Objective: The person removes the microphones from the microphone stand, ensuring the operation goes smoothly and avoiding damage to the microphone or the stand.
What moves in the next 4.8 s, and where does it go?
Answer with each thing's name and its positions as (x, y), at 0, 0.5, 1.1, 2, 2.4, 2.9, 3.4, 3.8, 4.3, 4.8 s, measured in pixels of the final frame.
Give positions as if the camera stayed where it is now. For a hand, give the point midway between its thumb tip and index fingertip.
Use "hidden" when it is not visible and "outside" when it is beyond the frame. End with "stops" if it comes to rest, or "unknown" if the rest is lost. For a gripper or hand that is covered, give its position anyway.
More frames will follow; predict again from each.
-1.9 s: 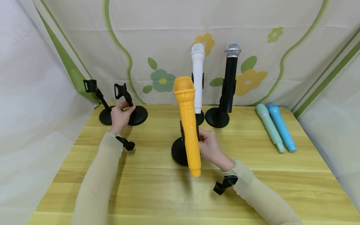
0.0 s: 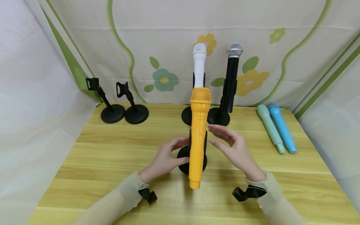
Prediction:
yellow microphone: (198, 138) (198, 138) (198, 138) (198, 137) (199, 137) (201, 134) (203, 128) stops
left hand: (191, 150) (196, 151) (195, 150) (195, 151) (195, 152) (197, 151) (198, 152) stops
right hand: (212, 134) (218, 122) (201, 122) (200, 122) (200, 123) (202, 118) (204, 112) (203, 115) (201, 124) (201, 125)

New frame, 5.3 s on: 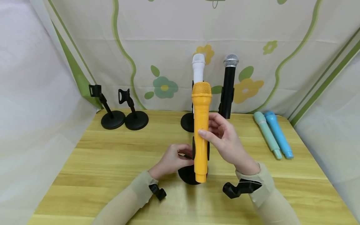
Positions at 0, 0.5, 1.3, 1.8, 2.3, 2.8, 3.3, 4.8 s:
yellow microphone: (201, 133) (202, 126) (206, 118) (206, 114) (206, 110) (204, 107) (206, 101) (236, 108)
right hand: (200, 125) (202, 117) (205, 107) (206, 104) (206, 100) (205, 96) (206, 90) (238, 103)

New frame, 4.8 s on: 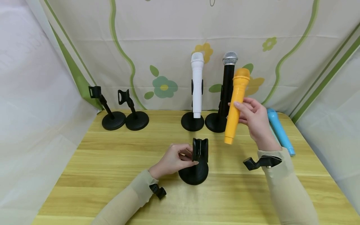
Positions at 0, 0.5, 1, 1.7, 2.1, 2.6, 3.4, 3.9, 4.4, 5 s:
yellow microphone: (236, 106) (247, 107) (263, 111) (265, 118) (260, 124) (257, 131) (257, 132) (259, 133) stops
right hand: (238, 101) (250, 106) (266, 109) (268, 115) (263, 121) (259, 127) (259, 130) (261, 131) (265, 131) (269, 122)

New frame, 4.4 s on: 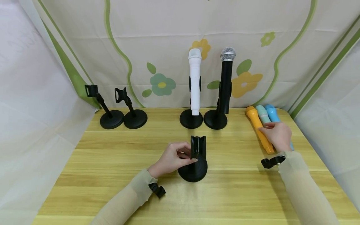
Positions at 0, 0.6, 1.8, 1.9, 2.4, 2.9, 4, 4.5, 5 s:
right hand: (263, 127) (267, 118) (242, 111) (238, 112) (217, 125) (203, 137) (196, 145) stops

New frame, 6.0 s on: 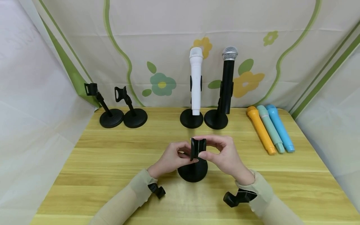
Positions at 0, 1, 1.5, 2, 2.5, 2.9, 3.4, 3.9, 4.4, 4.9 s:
black microphone stand: (196, 160) (195, 163) (195, 163) (195, 163) (195, 163) (195, 163) (195, 162) (189, 157) (172, 138) (167, 126)
left hand: (196, 158) (196, 158) (195, 159) (196, 159) (195, 158) (196, 158) (197, 159) (191, 152) (174, 133) (168, 122)
right hand: (197, 146) (196, 150) (197, 151) (196, 150) (195, 148) (203, 137) (206, 125) (198, 113) (193, 103) (194, 104)

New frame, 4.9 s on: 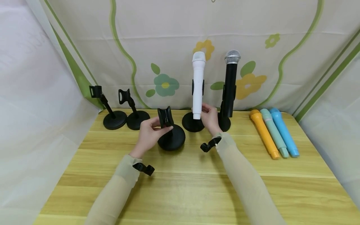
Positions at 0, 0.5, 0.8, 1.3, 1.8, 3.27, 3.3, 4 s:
black microphone stand: (169, 129) (163, 115) (159, 110) stops
white microphone: (198, 86) (199, 90) (200, 96) (200, 106) (202, 112) (198, 133) stops
black microphone stand: (193, 111) (193, 115) (195, 119) (194, 129) (195, 134) (192, 153) stops
left hand: (170, 125) (163, 112) (159, 107) (159, 107) (159, 108) (161, 122) (162, 123) (182, 140)
right hand: (196, 106) (197, 111) (196, 116) (195, 126) (198, 134) (194, 152) (194, 152) (209, 139)

